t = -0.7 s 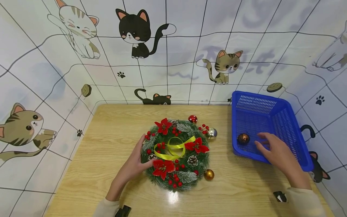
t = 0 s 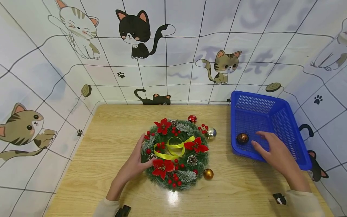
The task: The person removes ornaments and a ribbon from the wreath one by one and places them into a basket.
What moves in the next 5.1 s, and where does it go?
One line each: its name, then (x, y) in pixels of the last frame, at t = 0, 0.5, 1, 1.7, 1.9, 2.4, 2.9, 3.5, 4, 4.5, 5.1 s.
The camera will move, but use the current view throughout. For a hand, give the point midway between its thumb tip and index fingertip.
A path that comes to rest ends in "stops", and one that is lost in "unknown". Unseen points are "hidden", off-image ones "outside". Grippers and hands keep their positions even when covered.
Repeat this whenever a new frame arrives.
right hand: (256, 138) (252, 139) (247, 140) (245, 142) (242, 143) (239, 146) (235, 150) (231, 155) (226, 160) (218, 166) (211, 171)

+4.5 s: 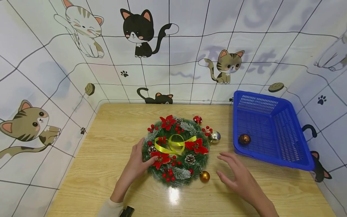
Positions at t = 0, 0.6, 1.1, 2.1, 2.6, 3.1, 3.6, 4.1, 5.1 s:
small orange-gold ball ornament: (204, 177) (204, 177) (204, 177) (203, 177) (204, 177) (208, 172) (215, 167) (220, 164) (234, 152)
shiny silver-gold ball ornament: (215, 137) (215, 137) (215, 137) (216, 138) (216, 139) (216, 141) (216, 144) (219, 149) (219, 159)
left hand: (152, 147) (151, 147) (151, 147) (152, 146) (152, 145) (152, 144) (152, 142) (153, 142) (148, 140)
right hand: (220, 165) (213, 170) (208, 176) (203, 179) (204, 179) (208, 174) (215, 169) (221, 165) (236, 152)

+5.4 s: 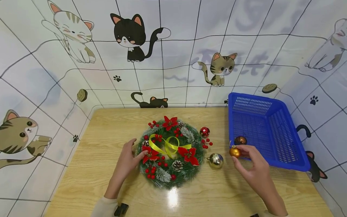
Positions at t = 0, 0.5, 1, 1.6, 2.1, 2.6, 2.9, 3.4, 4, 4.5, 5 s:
small orange-gold ball ornament: (235, 152) (238, 147) (241, 145) (255, 144) (258, 146) (265, 152) (271, 154) (278, 155) (276, 156) (257, 156) (257, 156)
shiny silver-gold ball ornament: (216, 160) (216, 160) (216, 160) (216, 160) (216, 160) (214, 160) (213, 162) (213, 164) (212, 166) (211, 169) (210, 171)
left hand: (143, 145) (147, 144) (153, 150) (154, 149) (154, 149) (154, 149) (153, 150) (152, 149) stops
right hand: (237, 153) (242, 152) (246, 150) (253, 148) (255, 147) (257, 148) (260, 148) (262, 149) stops

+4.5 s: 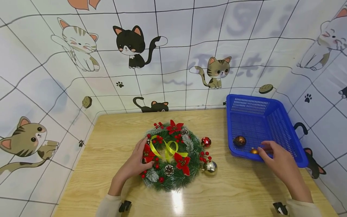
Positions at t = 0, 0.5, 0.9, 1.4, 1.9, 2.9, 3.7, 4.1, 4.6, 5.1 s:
left hand: (153, 149) (153, 148) (153, 148) (153, 148) (154, 154) stops
right hand: (261, 147) (262, 147) (260, 148) (253, 149) (237, 156) (219, 166) (215, 170) (212, 172) (209, 174) (208, 175)

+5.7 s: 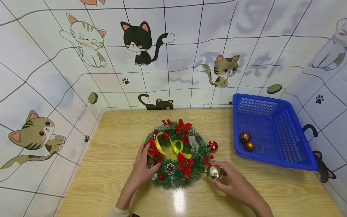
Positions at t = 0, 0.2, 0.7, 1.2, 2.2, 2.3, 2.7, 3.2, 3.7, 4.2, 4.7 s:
shiny silver-gold ball ornament: (215, 172) (217, 170) (220, 160) (230, 145) (278, 137) (280, 138) (281, 136) (285, 139) (288, 138) (287, 138) (285, 138)
right hand: (214, 173) (217, 171) (221, 162) (233, 149) (273, 142) (277, 142) (282, 141) (286, 143) stops

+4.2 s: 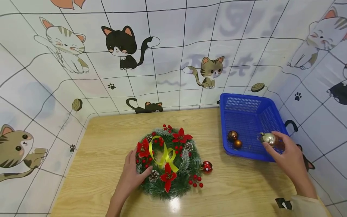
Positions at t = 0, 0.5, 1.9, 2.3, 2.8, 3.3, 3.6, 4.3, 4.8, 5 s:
shiny silver-gold ball ornament: (269, 140) (267, 140) (252, 142) stops
right hand: (271, 139) (270, 140) (271, 140) (269, 139) (262, 140) (246, 148) (238, 152) (229, 157) (223, 160) (220, 162)

